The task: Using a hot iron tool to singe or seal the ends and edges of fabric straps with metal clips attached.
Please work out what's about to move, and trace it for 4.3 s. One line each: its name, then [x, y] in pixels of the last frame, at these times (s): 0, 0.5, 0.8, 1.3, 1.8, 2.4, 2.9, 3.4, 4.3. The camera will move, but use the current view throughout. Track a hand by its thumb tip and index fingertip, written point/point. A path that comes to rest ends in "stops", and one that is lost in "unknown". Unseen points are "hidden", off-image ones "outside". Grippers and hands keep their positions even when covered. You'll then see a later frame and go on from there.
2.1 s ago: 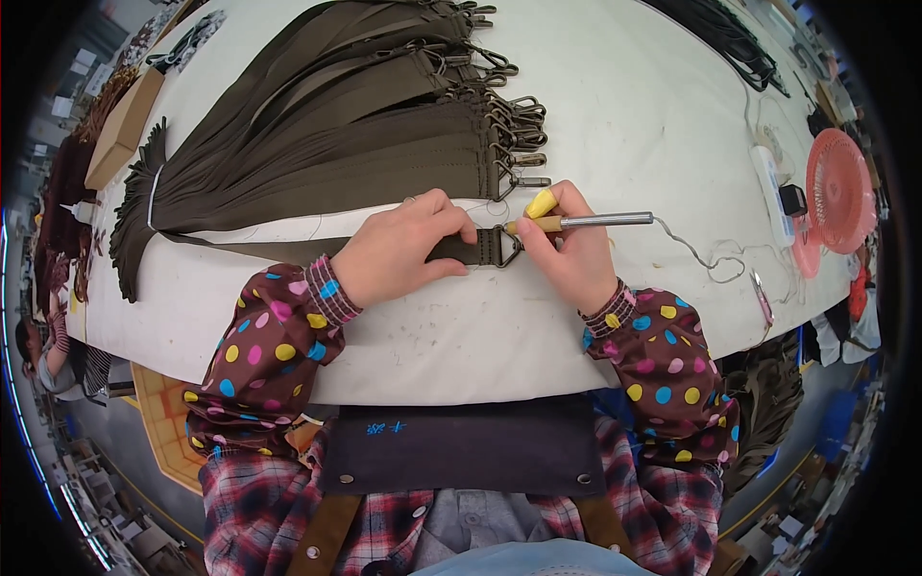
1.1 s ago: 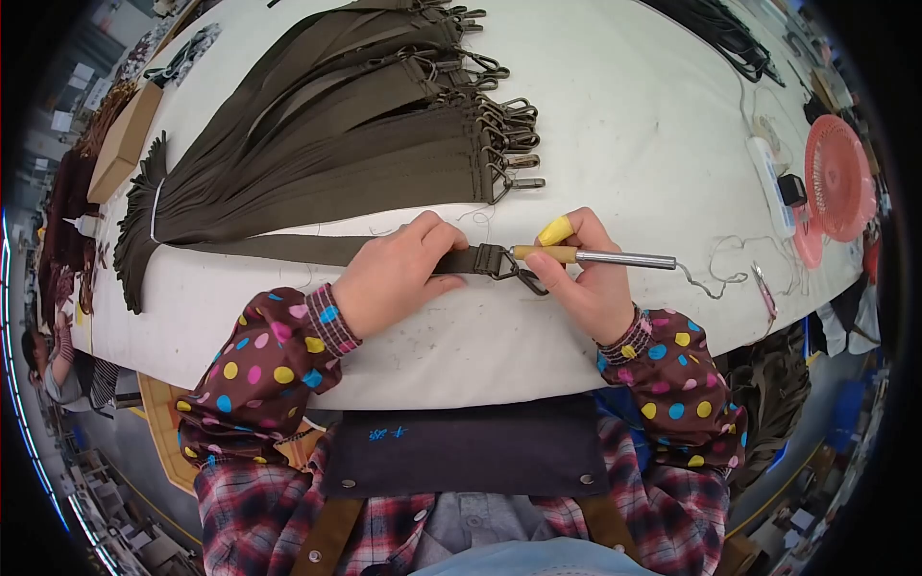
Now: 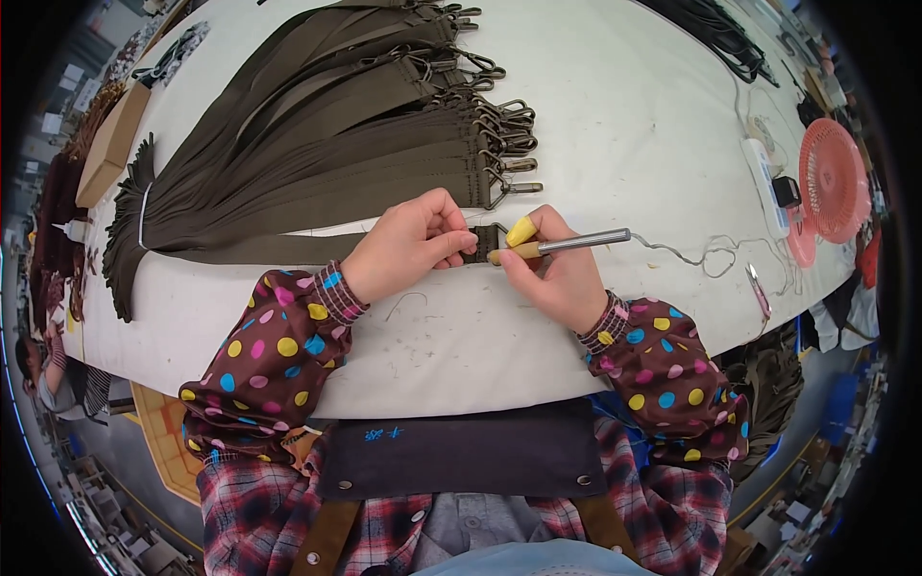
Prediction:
corded hot iron tool: [559, 245] [553, 247] [554, 245] [573, 231] [574, 235] [564, 242] [561, 242] [566, 234] [552, 231]
left hand: [469, 236]/[455, 235] [470, 236]/[454, 235] [470, 235]/[454, 234] [463, 267]/[457, 249] [464, 246]/[471, 220] [481, 251]/[475, 240] unknown
right hand: [499, 256]/[518, 244] [497, 258]/[516, 243] [498, 258]/[516, 243] [513, 238]/[535, 233] [513, 243]/[533, 233] [505, 256]/[523, 242] [503, 256]/[522, 244] [508, 243]/[528, 230] [498, 235]/[517, 226]

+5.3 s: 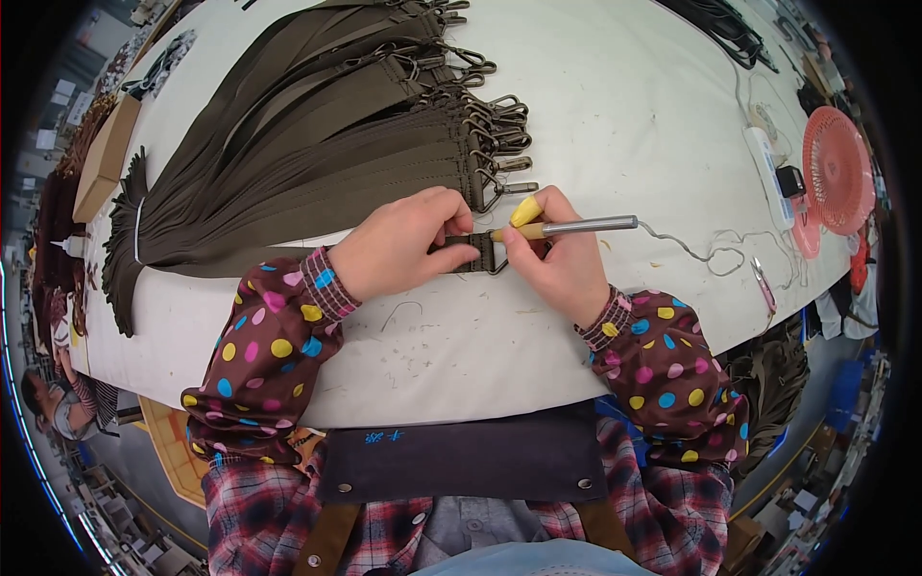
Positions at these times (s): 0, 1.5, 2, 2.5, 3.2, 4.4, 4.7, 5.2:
corded hot iron tool: [562, 228] [600, 219] [597, 234] [600, 224] [555, 242] [555, 235] [564, 231] [556, 229]
olive strap with metal clip: [320, 259] [320, 281] [347, 316] stops
olive strap with metal clip: hidden [342, 209] [321, 261] [323, 261] [320, 263] [322, 262] [316, 263] [347, 264]
left hand: [468, 246]/[458, 233] [466, 304]/[454, 266] [446, 268]/[436, 235] [476, 253]/[476, 232] [461, 247]/[449, 238] [465, 245]/[451, 234] [435, 192]/[421, 192] [443, 240]/[459, 225]
right hand: [503, 234]/[525, 225] [534, 214]/[557, 209] [532, 232]/[555, 223] [538, 221]/[557, 218] [496, 256]/[512, 239] [496, 251]/[514, 236] [497, 241]/[518, 228] [493, 247]/[510, 232]

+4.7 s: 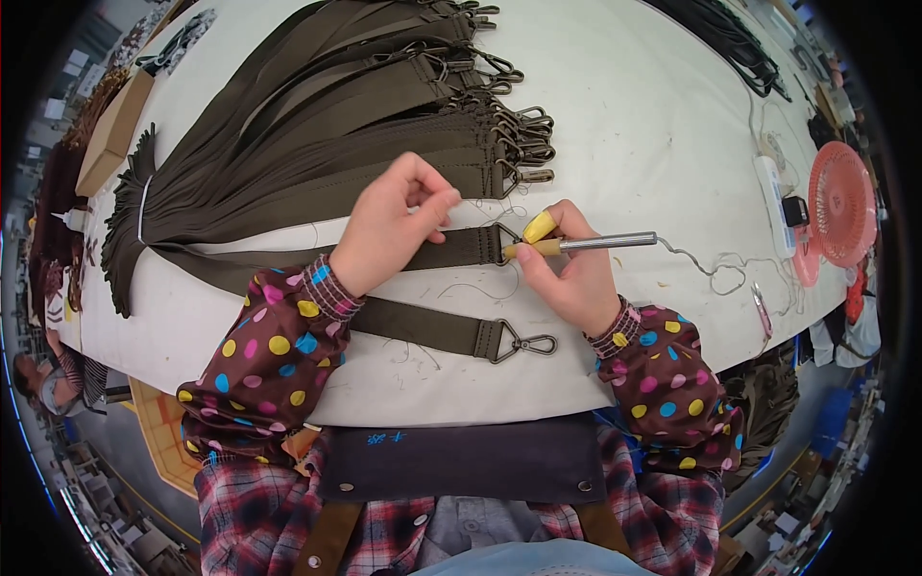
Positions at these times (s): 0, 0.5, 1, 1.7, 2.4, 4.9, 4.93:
olive strap with metal clip: [329, 258] [360, 260] [365, 259] [372, 261] [371, 261] [343, 252] [343, 252]
left hand: [455, 195]/[440, 194] [458, 244]/[476, 231] [474, 254]/[482, 243] [486, 250]/[482, 242] [486, 251]/[482, 243] [482, 207]/[475, 204] [481, 208]/[474, 203]

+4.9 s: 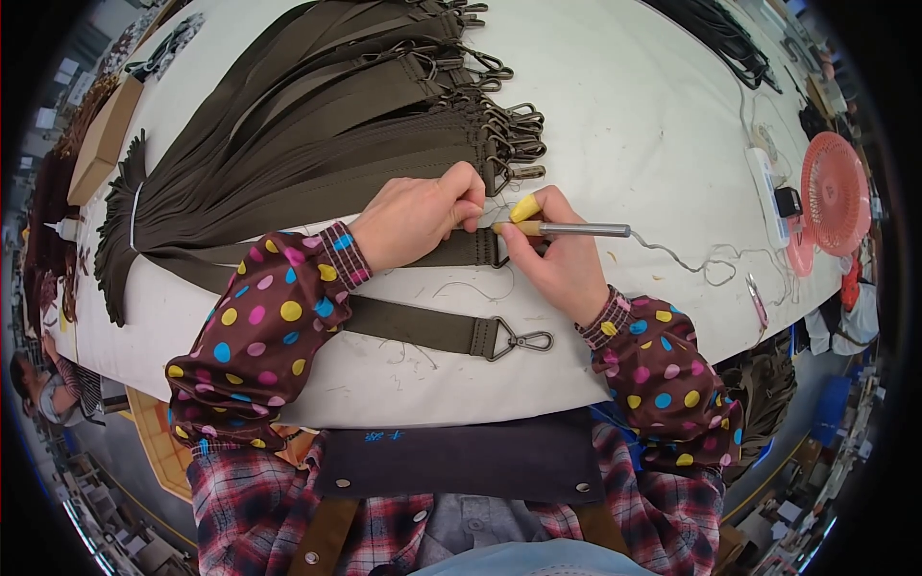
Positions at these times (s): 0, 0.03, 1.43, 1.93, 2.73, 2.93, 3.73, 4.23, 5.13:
corded hot iron tool: [559, 229] [559, 229] [552, 228] [552, 228] [592, 239] [591, 240] [554, 257] [552, 257] [562, 249]
left hand: [473, 204]/[465, 202] [471, 205]/[464, 201] [466, 221]/[448, 212] [463, 220]/[448, 209] [480, 270]/[468, 238] [480, 263]/[463, 248] unknown
right hand: [503, 231]/[521, 220] [503, 231]/[521, 220] [495, 234]/[514, 225] [496, 232]/[516, 223] [531, 236]/[546, 231] [531, 236]/[544, 232] [496, 263]/[517, 248] [496, 264]/[516, 248] [504, 257]/[522, 243]

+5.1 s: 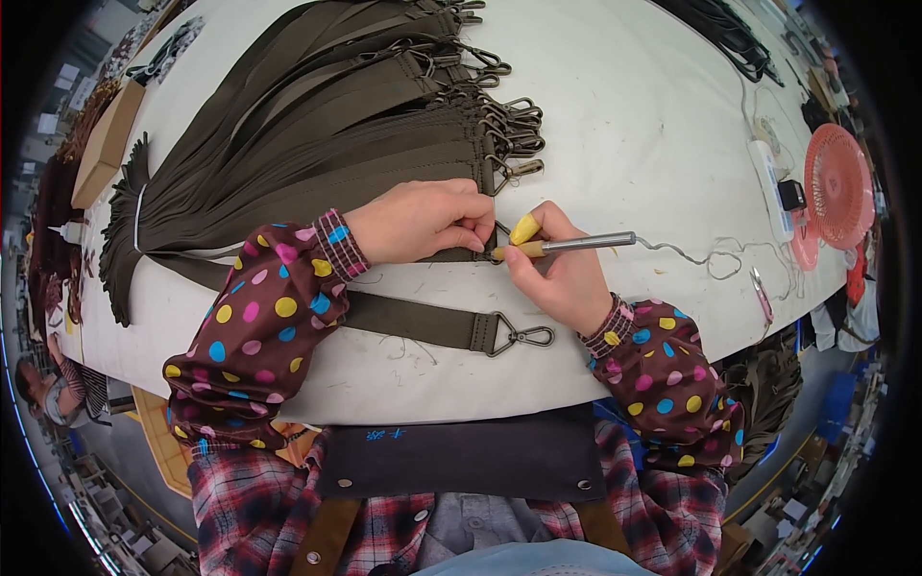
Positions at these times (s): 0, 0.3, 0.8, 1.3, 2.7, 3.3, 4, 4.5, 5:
corded hot iron tool: [563, 245] [562, 245] [557, 228] [555, 228] [590, 225] [562, 229] [564, 227] [615, 216] [609, 221]
olive strap with metal clip: [337, 248] [333, 247] [327, 246] [329, 246] [333, 240] [331, 243] [329, 243] [328, 292] [320, 309]
olive strap with metal clip: hidden hidden hidden hidden hidden hidden hidden [337, 197] [320, 233]
right hand: [504, 253]/[523, 239] [502, 255]/[523, 240] [500, 231]/[520, 219] [499, 230]/[519, 218] [527, 220]/[550, 214] [507, 230]/[526, 220] [508, 228]/[528, 217] [553, 202]/[575, 201] [545, 211]/[567, 206]

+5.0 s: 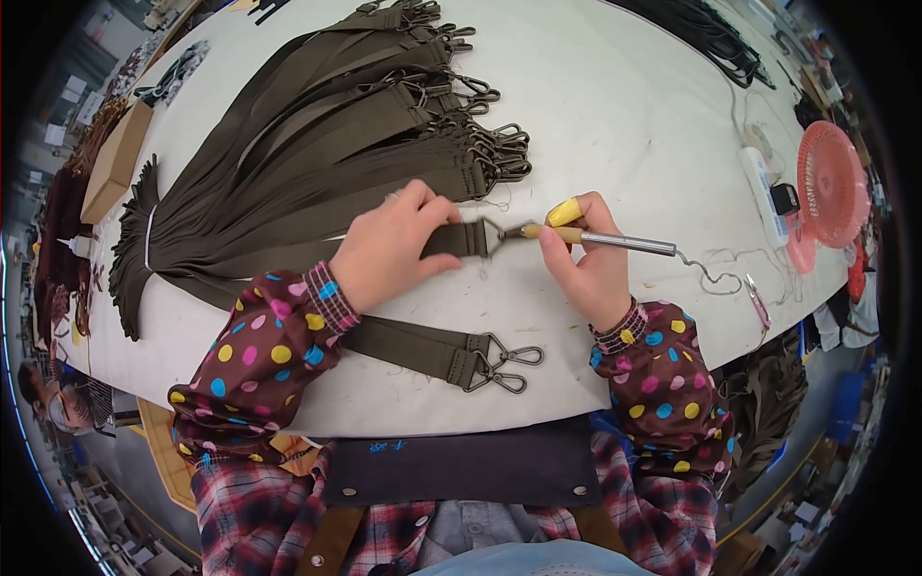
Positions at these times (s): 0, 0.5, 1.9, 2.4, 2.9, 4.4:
olive strap with metal clip: [324, 255] [331, 266] [334, 290] [334, 290] [312, 272] [327, 281]
tied bundle of olive straps: [323, 144] [323, 144] [321, 170] [317, 162] [310, 162] [316, 168]
left hand: [451, 257]/[449, 218] [478, 285]/[475, 263] [162, 239]/[157, 223] [149, 226]/[149, 215] [432, 274]/[439, 245] [201, 184]/[197, 171]
right hand: [536, 230]/[557, 225] [532, 245]/[551, 238] [541, 235]/[560, 230] [549, 234]/[569, 227] [529, 240]/[543, 243] [529, 234]/[541, 236]

